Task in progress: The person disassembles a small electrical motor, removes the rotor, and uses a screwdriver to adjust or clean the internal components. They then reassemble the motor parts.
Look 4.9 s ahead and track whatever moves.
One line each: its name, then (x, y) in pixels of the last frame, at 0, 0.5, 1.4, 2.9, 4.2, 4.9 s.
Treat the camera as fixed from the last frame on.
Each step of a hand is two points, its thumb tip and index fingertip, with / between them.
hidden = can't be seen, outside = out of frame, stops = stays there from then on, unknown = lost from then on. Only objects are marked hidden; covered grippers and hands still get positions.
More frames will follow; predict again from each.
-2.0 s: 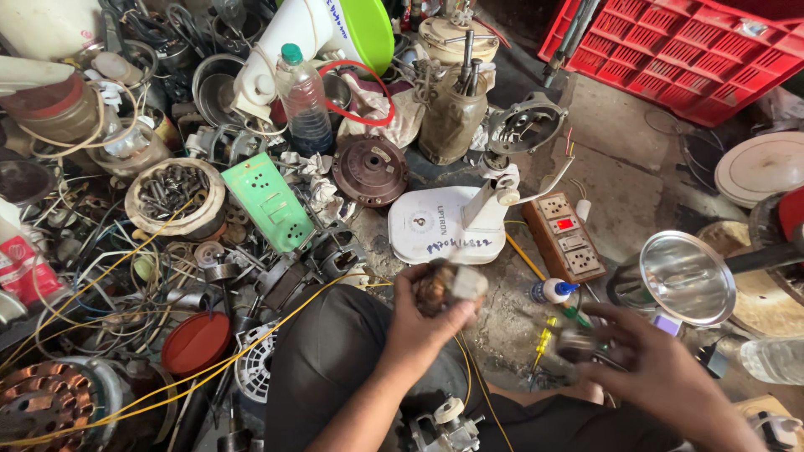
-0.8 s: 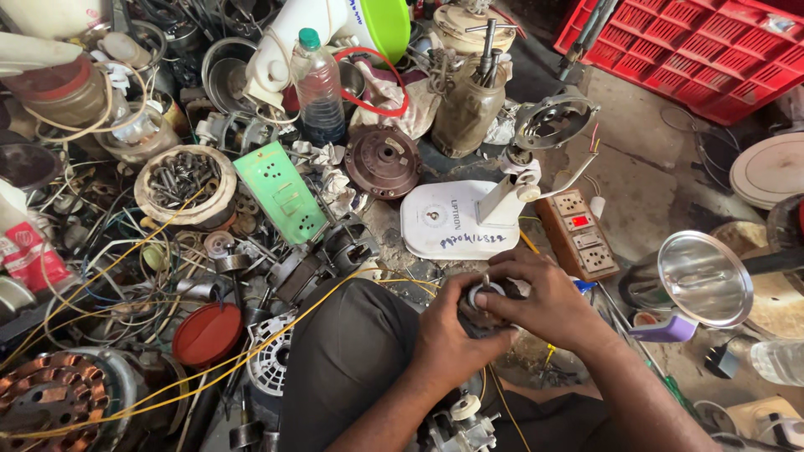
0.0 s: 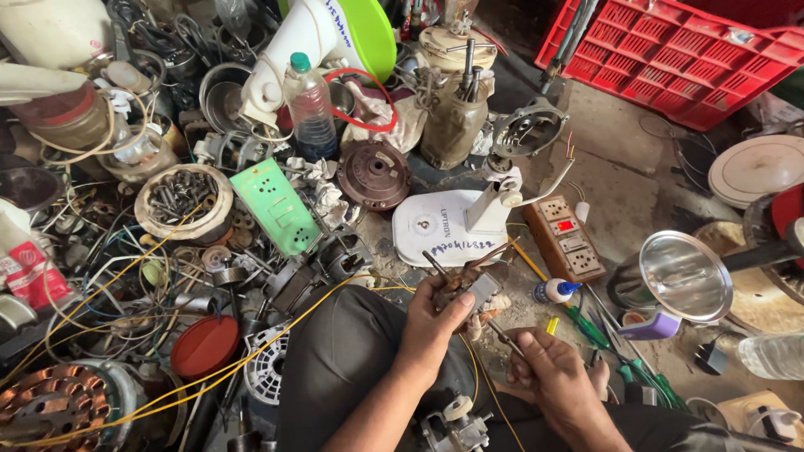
motor stator with copper windings: (472, 295) (466, 291) (540, 324) (541, 324) (499, 281) (511, 272)
motor rotor with long steel shaft: (484, 316) (483, 311) (531, 317) (575, 309) (518, 265) (541, 278)
motor end housing with white gearbox: (454, 428) (454, 428) hidden (460, 252) (459, 248) (468, 240)
left hand: (466, 298)/(457, 281) (454, 287)/(455, 282) (552, 346)/(506, 306) (435, 236)/(449, 243) (446, 244)/(431, 247) (466, 252)/(442, 238)
right hand: (526, 337)/(509, 348) (541, 338)/(518, 349) (565, 307)/(536, 289) (569, 282)/(547, 291) (521, 233)/(516, 246) (549, 257)/(530, 250)

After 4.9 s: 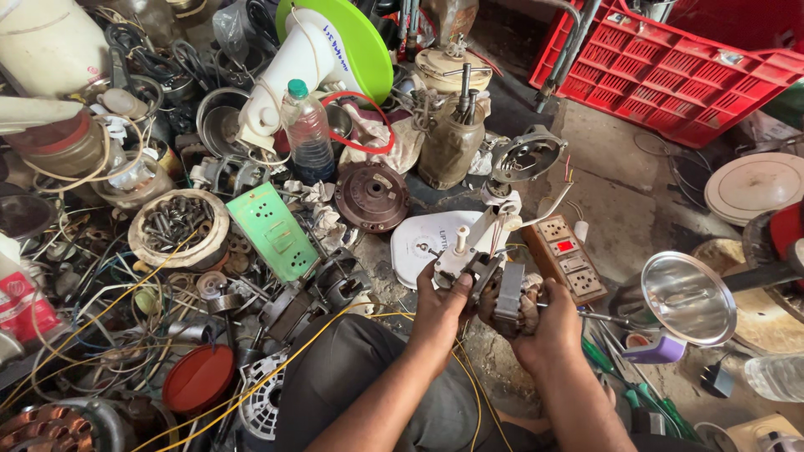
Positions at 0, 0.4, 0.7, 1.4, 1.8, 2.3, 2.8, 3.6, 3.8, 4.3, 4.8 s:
motor stator with copper windings: (510, 298) (522, 299) (513, 297) (495, 302) (495, 308) (500, 302) (483, 296) (475, 293) (499, 290) (497, 280) (499, 277)
motor rotor with long steel shaft: (540, 304) (550, 306) (543, 300) (525, 314) (525, 321) (532, 312) (511, 312) (503, 302) (527, 296) (527, 289) (530, 284)
motor end housing with white gearbox: (465, 267) (475, 260) (464, 276) (454, 266) (455, 272) (454, 274) (446, 267) (435, 271) (440, 271) (445, 260) (446, 262)
left hand: (464, 278)/(440, 263) (466, 275)/(450, 260) (446, 260)/(442, 257) (432, 260)/(427, 250) (432, 260)/(427, 254) (429, 257)/(430, 253) (419, 255)/(424, 251) (406, 263)/(411, 261) (412, 264)/(421, 263) (426, 264)/(421, 253) (426, 266)/(429, 253)
right hand: (548, 281)/(528, 274) (553, 282)/(528, 267) (549, 273)/(527, 268) (526, 297)/(497, 278) (530, 306)/(500, 289) (538, 299)/(513, 283) (519, 300)/(492, 272) (524, 296)/(519, 293) (552, 287)/(546, 285) (551, 279)/(551, 268) (557, 276)/(545, 270)

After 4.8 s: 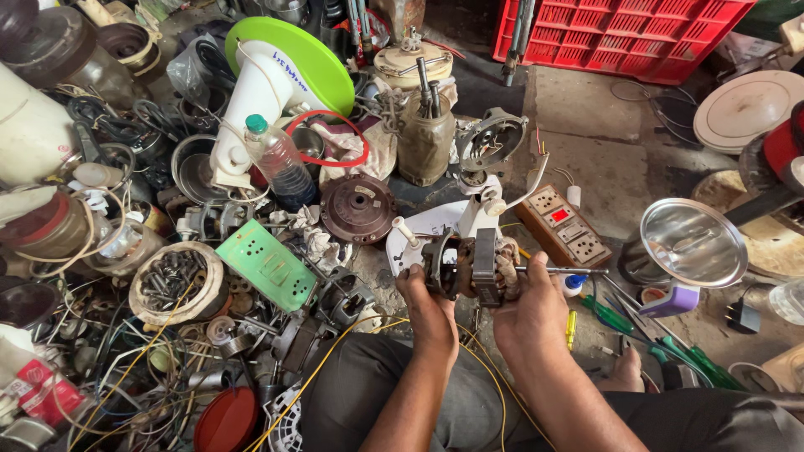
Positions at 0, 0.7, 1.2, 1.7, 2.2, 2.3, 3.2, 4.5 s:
motor stator with copper windings: (486, 267) (493, 269) (497, 261) (554, 279) (540, 273) (536, 277) (526, 282) (495, 286)
motor rotor with long steel shaft: (518, 269) (529, 280) (535, 267) (587, 273) (572, 274) (568, 274) (563, 284) (520, 286)
motor end housing with white gearbox: (432, 262) (436, 259) (440, 255) (484, 279) (477, 270) (484, 275) (481, 277) (468, 279)
left hand: (411, 271)/(415, 256) (430, 267)/(409, 250) (436, 266)/(440, 246) (490, 306)/(461, 257) (485, 294)/(466, 252) (496, 299)/(481, 260) (484, 296)/(484, 263) (439, 274)/(486, 264)
right hand: (542, 255)/(530, 251) (523, 263)/(524, 261) (535, 256)/(535, 254) (590, 254)/(561, 236) (586, 255)/(568, 241) (578, 253)/(562, 243) (540, 282)/(554, 247) (494, 334)/(532, 249)

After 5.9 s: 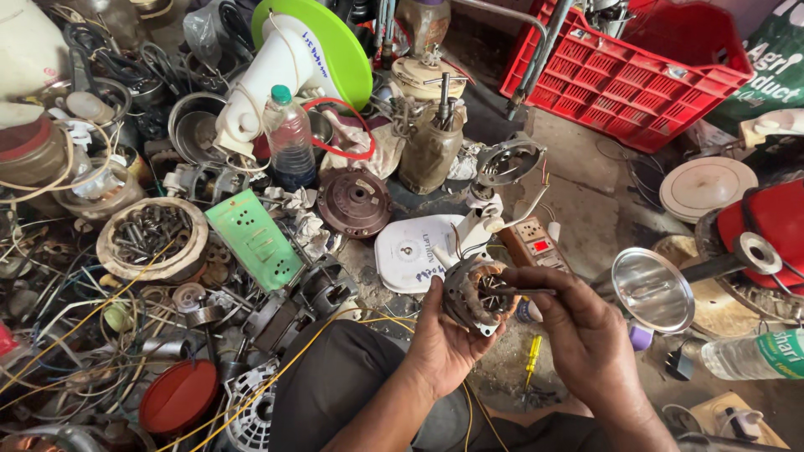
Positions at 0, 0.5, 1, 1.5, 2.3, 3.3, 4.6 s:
motor stator with copper windings: (480, 294) (493, 297) (490, 295) (480, 292) (459, 256) (572, 291) (468, 302)
motor rotor with long steel shaft: (495, 291) (514, 298) (509, 296) (493, 290) (471, 250) (609, 297) (514, 303)
motor end housing with white gearbox: (454, 285) (464, 289) (460, 288) (452, 285) (429, 267) (529, 289) (435, 297)
left hand: (429, 279)/(485, 284) (440, 285)/(490, 281) (439, 276)/(490, 280) (430, 275)/(488, 281) (396, 264)/(457, 252) (527, 285)/(493, 248) (430, 260)/(463, 252)
right hand: (539, 299)/(524, 279) (516, 314)/(532, 264) (552, 300)/(561, 296) (531, 279)/(531, 274) (462, 309)/(472, 235) (598, 329)/(536, 270) (613, 307)/(602, 278)

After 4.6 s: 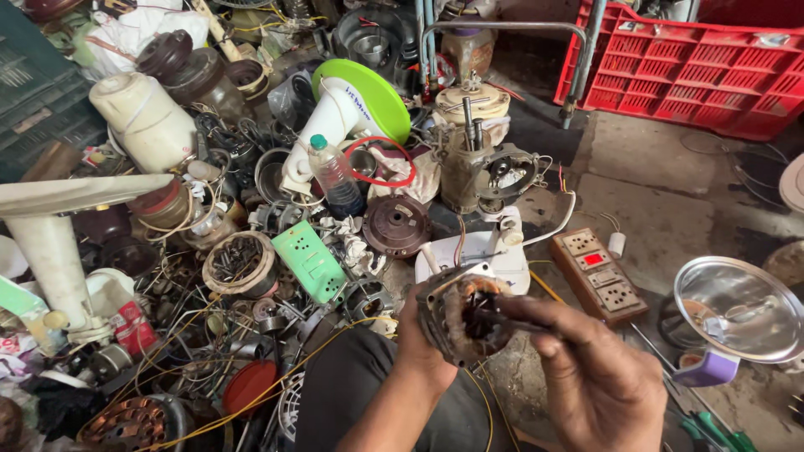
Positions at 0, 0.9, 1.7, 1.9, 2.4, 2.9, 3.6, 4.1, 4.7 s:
motor stator with copper windings: (467, 315) (455, 293) (448, 286) (444, 288) (452, 295) (452, 297) (485, 289) (460, 304) (503, 317)
motor rotor with long steel shaft: (485, 314) (463, 290) (449, 280) (449, 281) (448, 287) (438, 292) (477, 284) (464, 305) (513, 325)
motor end housing with white gearbox: (435, 310) (427, 299) (423, 293) (418, 294) (425, 300) (427, 302) (450, 290) (435, 303) (476, 306)
left hand: (429, 276)/(463, 268) (435, 272)/(458, 264) (424, 265)/(444, 258) (415, 271)/(441, 258) (422, 275)/(446, 264) (431, 273)/(452, 265) (428, 277)/(441, 269) (444, 271)/(470, 282) (465, 274)/(480, 280)
right hand: (542, 314)/(534, 286) (474, 278)/(477, 268) (581, 227)/(577, 230) (511, 275)/(514, 257) (430, 274)/(444, 257) (428, 287)/(412, 263) (498, 286)/(488, 270) (495, 381)/(519, 306) (518, 344)/(525, 314)

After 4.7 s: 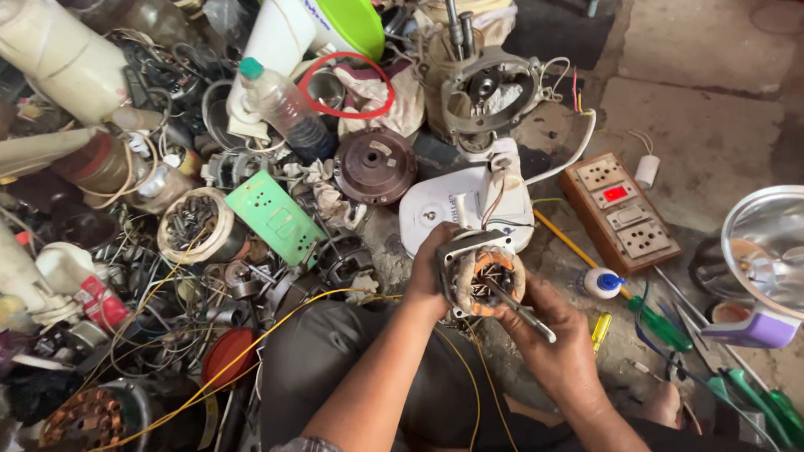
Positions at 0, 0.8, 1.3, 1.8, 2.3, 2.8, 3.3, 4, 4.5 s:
motor stator with copper windings: (484, 277) (496, 278) (492, 273) (510, 271) (523, 274) (580, 300) (578, 300) (498, 287) (501, 288)
motor rotor with long steel shaft: (495, 286) (516, 289) (505, 278) (535, 272) (557, 280) (608, 307) (608, 310) (516, 285) (518, 288)
motor end housing with white gearbox: (455, 264) (464, 266) (460, 264) (474, 266) (485, 263) (532, 285) (531, 285) (465, 283) (470, 283)
left hand: (441, 226)/(460, 232) (449, 235)/(461, 239) (451, 238)/(470, 241) (456, 244)/(471, 250) (465, 238)/(465, 245) (532, 268)/(513, 260) (529, 265)/(513, 257) (455, 261)/(481, 255) (460, 259)/(484, 251)
right hand: (498, 312)/(508, 275) (510, 313)/(517, 282) (508, 309)/(524, 277) (513, 310)/(521, 274) (522, 304)/(524, 269) (629, 273)/(589, 263) (618, 287)/(592, 268) (561, 298)/(570, 277) (564, 300)/(577, 282)

